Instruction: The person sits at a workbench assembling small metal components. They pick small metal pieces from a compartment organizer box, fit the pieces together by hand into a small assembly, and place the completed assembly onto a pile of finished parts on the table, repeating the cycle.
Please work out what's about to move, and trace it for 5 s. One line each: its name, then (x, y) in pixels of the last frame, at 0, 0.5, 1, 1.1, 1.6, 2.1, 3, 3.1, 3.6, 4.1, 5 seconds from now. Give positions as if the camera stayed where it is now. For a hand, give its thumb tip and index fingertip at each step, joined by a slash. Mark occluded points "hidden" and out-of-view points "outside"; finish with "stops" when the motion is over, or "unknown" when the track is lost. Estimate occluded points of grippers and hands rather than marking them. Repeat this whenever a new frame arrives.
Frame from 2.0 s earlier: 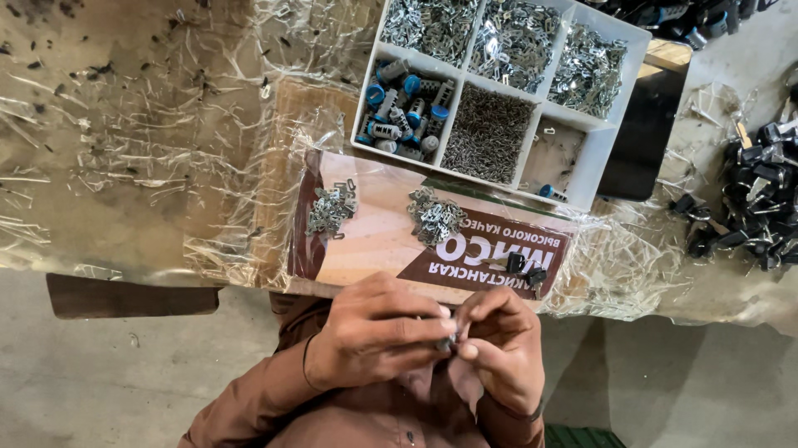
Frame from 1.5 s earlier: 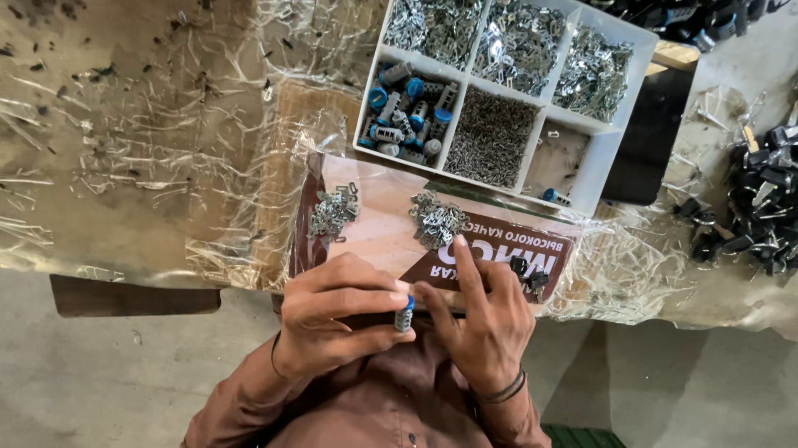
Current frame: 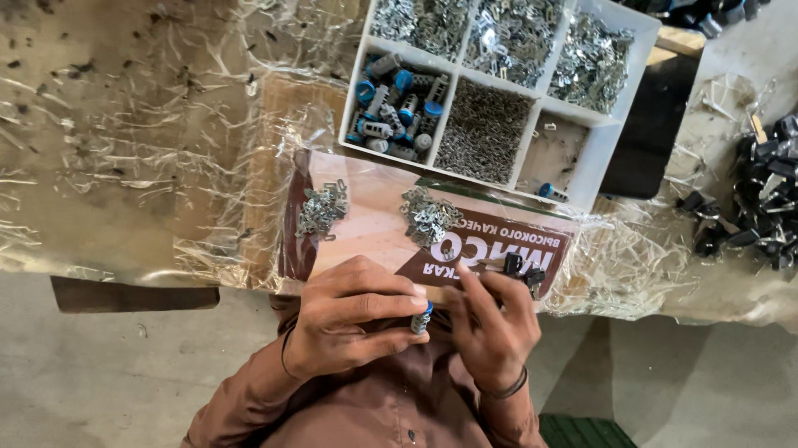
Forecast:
grey lock cylinder with blue cap: (421, 317) (438, 331) (428, 319) (423, 315) (429, 329) (432, 331) (445, 336) (443, 339) (448, 336) (462, 331) (459, 355)
left hand: (416, 336)/(421, 300) (431, 351)/(437, 318) (426, 338)/(429, 303) (420, 336)/(423, 301) (418, 348)/(428, 311) (421, 348)/(431, 322) (436, 355)/(447, 321) (436, 353)/(446, 323) (438, 348)/(455, 321) (452, 344)/(467, 336) (461, 371)/(473, 352)
right hand: (448, 287)/(462, 264) (476, 311)/(477, 310) (442, 268)/(447, 262) (450, 270)/(454, 264) (445, 327)/(482, 341) (445, 329)/(459, 312) (462, 340)/(474, 341) (457, 337)/(469, 336) (463, 333)/(467, 330) (467, 340)/(491, 326) (465, 365)/(460, 321)

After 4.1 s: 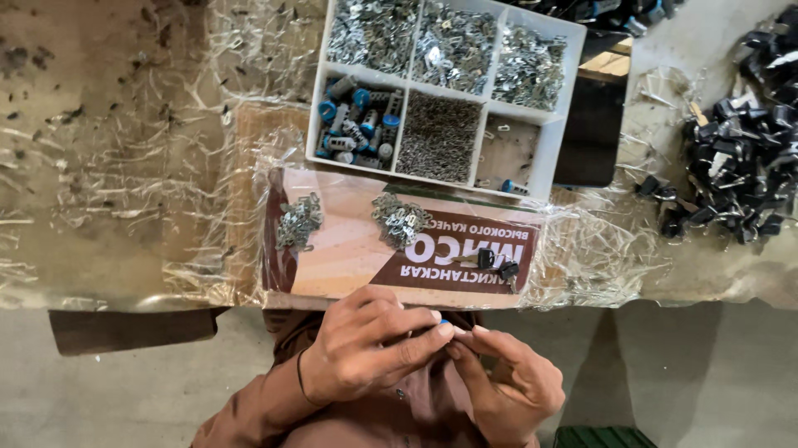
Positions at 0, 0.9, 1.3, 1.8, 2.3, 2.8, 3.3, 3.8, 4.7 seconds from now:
grey lock cylinder with blue cap: (445, 327) (448, 355) (410, 314) (380, 273) (382, 274) (379, 276) (378, 270) (381, 271) (486, 287)
left hand: (438, 343)/(449, 329) (450, 368)/(456, 345) (413, 337)/(405, 300) (384, 289)/(370, 256) (386, 289)/(374, 255) (378, 291)/(369, 257) (378, 286)/(371, 255) (382, 284)/(373, 254) (475, 301)/(496, 279)
right hand: (458, 342)/(479, 325) (457, 366)/(450, 324) (468, 261)/(477, 246) (427, 64)/(456, 23) (455, 30)/outside (501, 86)/(529, 48) (517, 62)/(522, 35) (510, 77)/(526, 32) (564, 137)/(563, 121)

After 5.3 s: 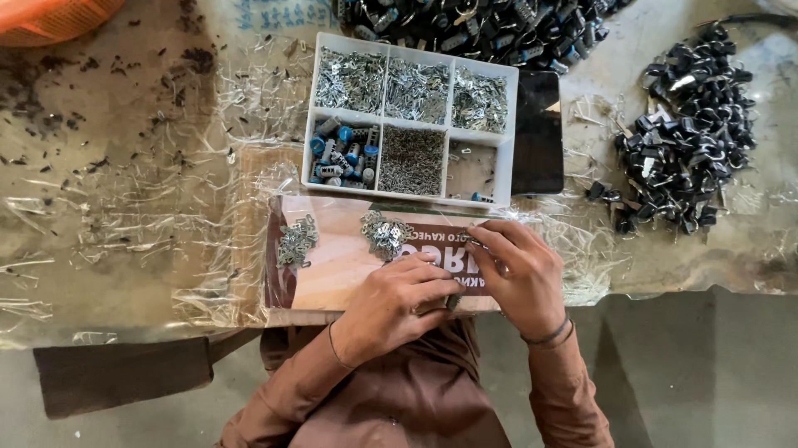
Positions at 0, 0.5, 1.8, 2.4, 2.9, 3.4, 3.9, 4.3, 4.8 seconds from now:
grey lock cylinder with blue cap: (454, 300) (455, 302) (413, 326) (429, 331) (431, 324) (424, 320) (437, 312) (402, 315) (420, 322)
left hand: (443, 316)/(456, 290) (450, 315)/(459, 288) (412, 347)/(411, 309) (426, 354)/(427, 314) (430, 343)/(426, 305) (419, 337)/(414, 303) (429, 328)/(427, 298) (404, 335)/(390, 297) (424, 341)/(415, 303)
right hand: (473, 246)/(474, 229) (534, 272)/(530, 260) (463, 322)/(467, 313) (483, 289)/(488, 283) (463, 335)/(464, 329) (439, 332)/(446, 324) (447, 283)/(448, 269) (484, 305)/(493, 291) (457, 318)/(462, 303)

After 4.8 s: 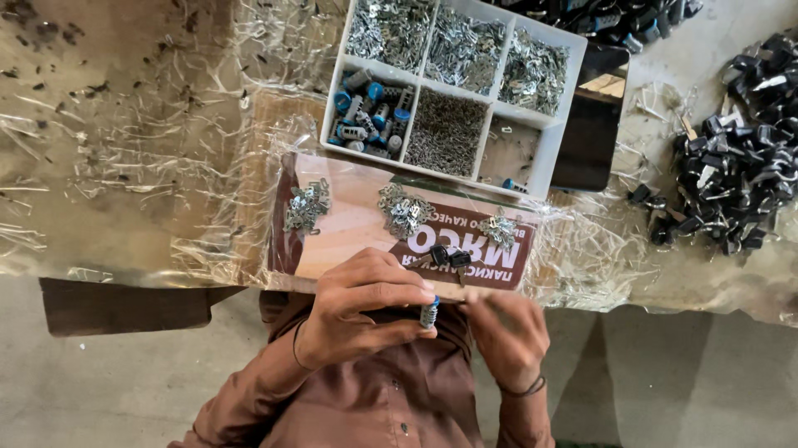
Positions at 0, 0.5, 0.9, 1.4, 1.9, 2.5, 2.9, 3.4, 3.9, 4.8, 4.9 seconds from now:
grey lock cylinder with blue cap: (429, 314) (419, 319) (425, 318) (435, 329) (443, 323) (386, 284) (388, 289) (392, 292) (398, 300) (399, 300) (391, 297)
pair of black-headed keys on a ring: (449, 259) (449, 259) (449, 259) (449, 259) (449, 259) (430, 270) (454, 289) (454, 296) (453, 301) (430, 298) (427, 294)
left hand: (430, 332)/(428, 294) (418, 341)/(415, 299) (422, 339)/(418, 298) (434, 352)/(436, 310) (434, 346)/(442, 306) (389, 292)/(388, 270) (390, 295)/(395, 273) (394, 301)/(395, 278) (398, 306)/(398, 286) (390, 305)/(397, 288) (385, 300)/(394, 282)
right hand: (464, 307)/(472, 295) (425, 339)/(431, 323) (447, 334)/(454, 328) (452, 336)/(457, 329) (457, 328)/(466, 303) (448, 270)/(454, 262) (483, 279)/(473, 276) (456, 301)/(454, 287) (447, 302)/(463, 291) (433, 296)/(434, 282) (426, 297)/(432, 285)

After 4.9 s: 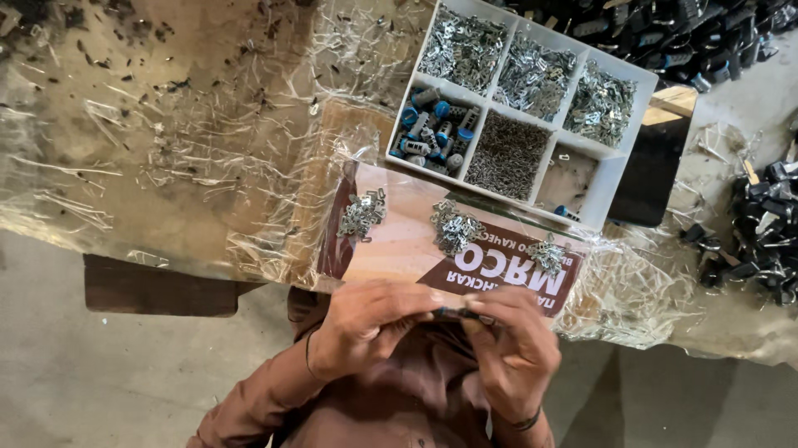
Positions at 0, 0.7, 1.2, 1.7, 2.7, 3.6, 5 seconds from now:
grey lock cylinder with blue cap: (431, 312) (420, 294) (418, 301) (426, 303) (431, 319) hidden hidden
pair of black-headed keys on a ring: (471, 315) (516, 311) (475, 310) (478, 309) (468, 323) hidden hidden
left hand: (423, 314)/(436, 299) (414, 302)/(423, 283) (416, 305)/(421, 289) (424, 311)/(429, 287) (431, 337)/(428, 302) (405, 287)/(395, 273) outside
right hand: (463, 316)/(471, 305) (524, 317)/(527, 305) (477, 316)/(483, 303) (483, 316)/(490, 303) (455, 328)/(464, 313) (701, 195)/(751, 136) (675, 244)/(689, 246)

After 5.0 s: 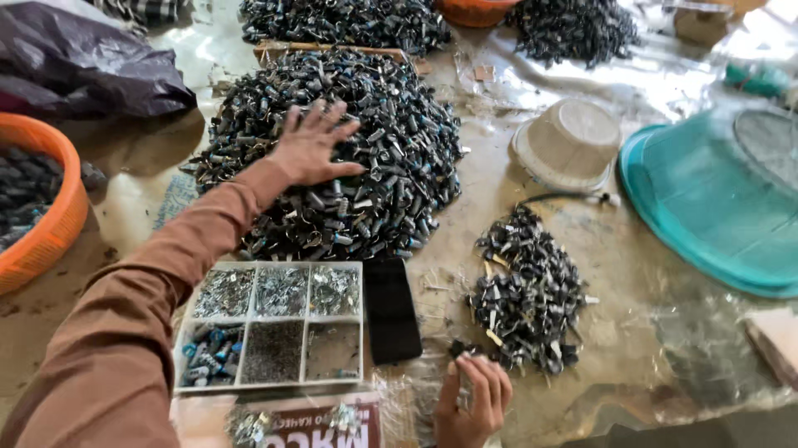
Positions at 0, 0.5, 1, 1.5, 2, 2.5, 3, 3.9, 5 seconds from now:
pair of black-headed keys on a ring: (463, 352) (462, 348) (473, 356) (457, 366) (448, 374) (437, 383) stops
grey lock cylinder with blue cap: hidden hidden hidden hidden hidden (236, 355) outside (262, 404) (265, 371)
left hand: (375, 162)/(366, 106) (423, 211)/(420, 156) (455, 338)/(456, 337) (455, 353)/(446, 362) (250, 320)/(254, 311) (231, 373)/(241, 343) outside (277, 422)/(268, 376) (265, 385)/(249, 348)
right hand: (456, 362)/(463, 360) (459, 361)/(479, 346) (475, 358)/(487, 351) (467, 359)/(473, 342) (480, 374)/(487, 362) (459, 395)/(471, 386) outside (315, 408)/(317, 389) (286, 359)/(289, 362)

